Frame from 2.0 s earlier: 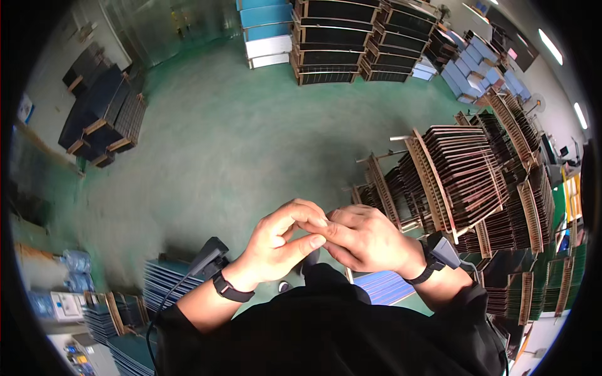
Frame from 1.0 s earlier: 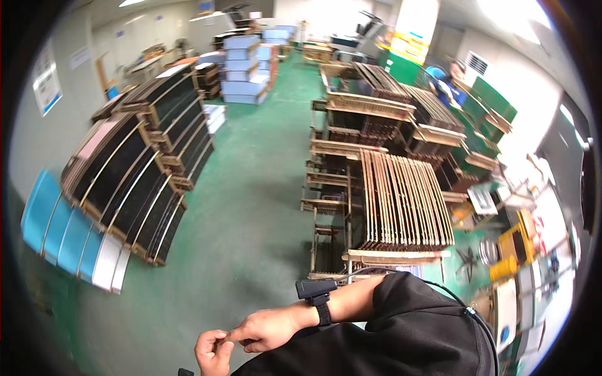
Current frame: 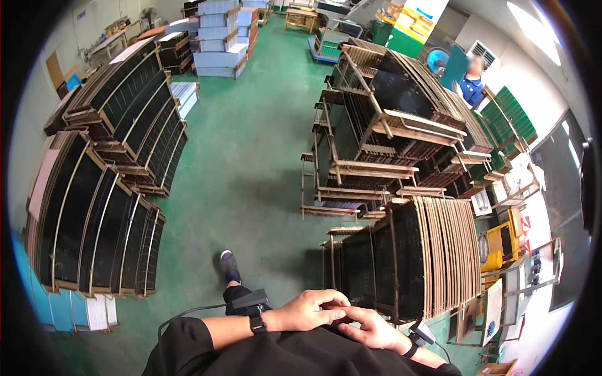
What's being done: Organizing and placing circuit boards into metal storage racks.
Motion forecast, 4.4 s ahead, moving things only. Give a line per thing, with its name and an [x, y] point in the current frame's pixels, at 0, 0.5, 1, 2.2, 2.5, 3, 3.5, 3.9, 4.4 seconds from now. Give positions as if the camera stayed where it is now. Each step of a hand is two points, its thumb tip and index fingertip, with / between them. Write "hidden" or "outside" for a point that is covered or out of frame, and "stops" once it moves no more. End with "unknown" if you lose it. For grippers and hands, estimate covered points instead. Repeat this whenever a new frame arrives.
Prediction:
left hand: [343, 314]/[347, 305] [233, 185]/[238, 181] [228, 98]/[228, 96] [289, 74]/[290, 77] [287, 82]/[287, 86] [287, 82]/[287, 85] [284, 81]/[283, 83] [283, 78]/[282, 80] [288, 73]/[285, 75]
right hand: [340, 330]/[333, 313] [230, 189]/[229, 182] [230, 97]/[226, 95] [286, 74]/[284, 76] [283, 81]/[281, 82] [283, 81]/[282, 81] [282, 79]/[282, 80] [283, 77]/[283, 77] [287, 71]/[287, 70]

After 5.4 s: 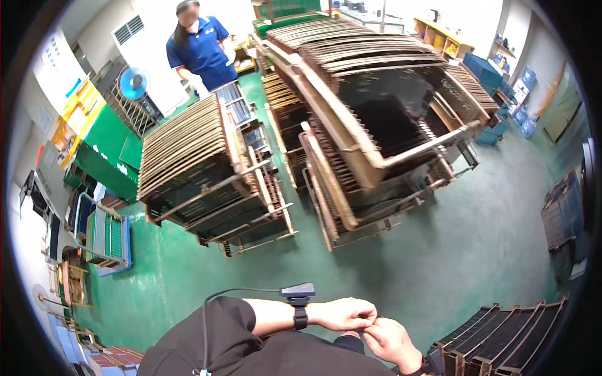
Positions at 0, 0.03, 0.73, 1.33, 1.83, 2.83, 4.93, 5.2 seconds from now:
left hand: [371, 325]/[370, 322] [383, 326]/[381, 322] [524, 257]/[522, 257] [568, 205]/[568, 204] [582, 216]/[583, 216] unknown
right hand: [367, 338]/[367, 332] [379, 337]/[379, 331] [525, 264]/[526, 260] [568, 213]/[568, 210] [581, 221]/[581, 220] unknown

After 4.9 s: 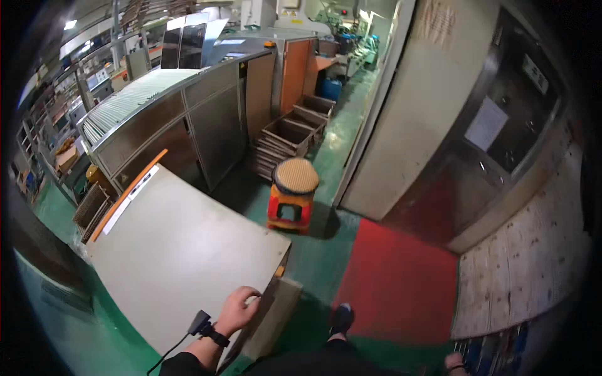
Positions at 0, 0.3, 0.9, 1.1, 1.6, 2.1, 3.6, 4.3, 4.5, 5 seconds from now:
black circuit board: [192, 47] [192, 47] [192, 47] [192, 47] [192, 47] [196, 38] [157, 155] [225, 194] [232, 203] [234, 272]
black circuit board: [171, 49] [171, 49] [171, 49] [171, 49] [171, 49] [171, 49] [131, 73] [197, 225] [205, 240] [267, 329]
left hand: [259, 300]/[259, 296] [252, 256]/[249, 254] [243, 261]/[241, 263] [246, 257]/[245, 260] [224, 230]/[222, 236] [164, 104]/[162, 105] [157, 135]/[157, 139] [251, 237]/[231, 240] [253, 242]/[234, 245] [345, 326]/[321, 333]
right hand: [446, 360]/[449, 361] [436, 260]/[436, 255] [305, 180]/[294, 173] [289, 149]/[283, 139] [219, 54]/[225, 44] [202, 38]/[206, 34] [148, 68]/[144, 64] [193, 180]/[198, 189] [194, 192]/[198, 203] [162, 304]/[178, 311]

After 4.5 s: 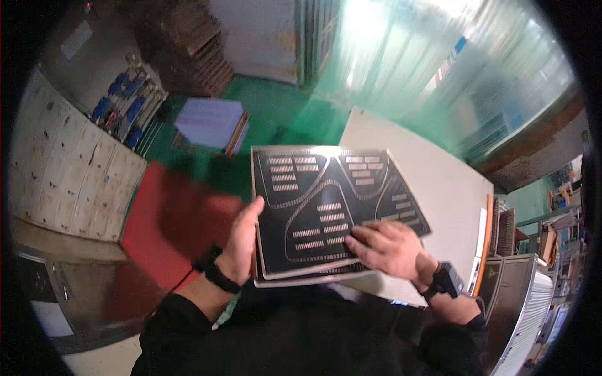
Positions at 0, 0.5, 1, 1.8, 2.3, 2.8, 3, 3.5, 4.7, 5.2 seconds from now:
black circuit board: [315, 278] [282, 181] [272, 129] hidden hidden hidden hidden hidden hidden hidden
black circuit board: [331, 209] [251, 131] [269, 87] [333, 40] [387, 22] [382, 4] outside outside outside outside
clear plastic strip curtain: [433, 70] [433, 70] [433, 70] outside [458, 11] [468, 53] hidden hidden hidden hidden
left hand: [263, 200]/[290, 202] [188, 126]/[209, 125] [223, 82]/[229, 80] [311, 40]/[315, 40] [371, 22]/[373, 22] [373, 6]/[373, 5] outside outside outside outside
right hand: [364, 257]/[350, 237] [355, 123]/[340, 129] [345, 104]/[343, 106] [365, 15]/[363, 14] [441, 19]/[439, 14] [468, 54]/[472, 55] [459, 69]/[461, 72] outside/[388, 1] outside outside

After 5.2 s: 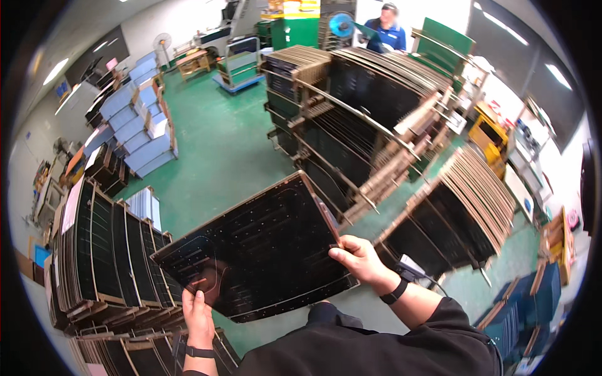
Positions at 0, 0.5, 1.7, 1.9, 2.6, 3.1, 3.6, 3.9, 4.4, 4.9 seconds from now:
black circuit board: [259, 252] [180, 177] [276, 36] [282, 31] [294, 45] [295, 50] [296, 53] [295, 56] [294, 22] [312, 26]
left hand: [198, 292]/[198, 282] [146, 212]/[146, 210] [238, 33]/[241, 29] [252, 23]/[255, 19] [261, 38]/[264, 34] [260, 41]/[262, 37] [261, 42]/[262, 36] [263, 46]/[262, 38] [260, 14]/[261, 10] [282, 20]/[283, 17]
right hand: [329, 253]/[330, 253] [208, 141]/[207, 140] [290, 33]/[292, 31] [302, 22]/[303, 20] [304, 46]/[309, 43] [301, 47]/[304, 45] [300, 50]/[303, 50] [303, 54]/[307, 54] [312, 19]/[316, 15] [327, 25]/[331, 22]

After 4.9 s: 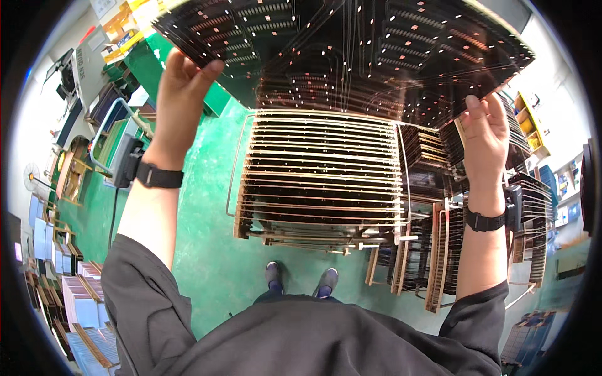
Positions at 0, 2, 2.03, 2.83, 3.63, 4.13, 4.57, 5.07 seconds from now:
black circuit board: [348, 56] [330, 97] [330, 100] [327, 108] hidden hidden hidden hidden
metal rack of black circuit boards: [322, 177] [322, 177] [322, 177] [322, 175] [321, 174] [325, 201] [336, 289] [325, 325]
left hand: [217, 63]/[209, 47] [257, 92]/[251, 88] [258, 95]/[253, 90] [233, 156]/[239, 162] [229, 152]/[237, 159] [226, 160]/[232, 175] [255, 220]/[251, 234] [257, 289]/[255, 296]
right hand: [471, 101]/[475, 87] [402, 114]/[399, 114] [402, 116]/[399, 115] [404, 171]/[397, 176] [407, 169]/[401, 177] [416, 194]/[413, 205] [427, 333]/[419, 339] [396, 357]/[393, 357]

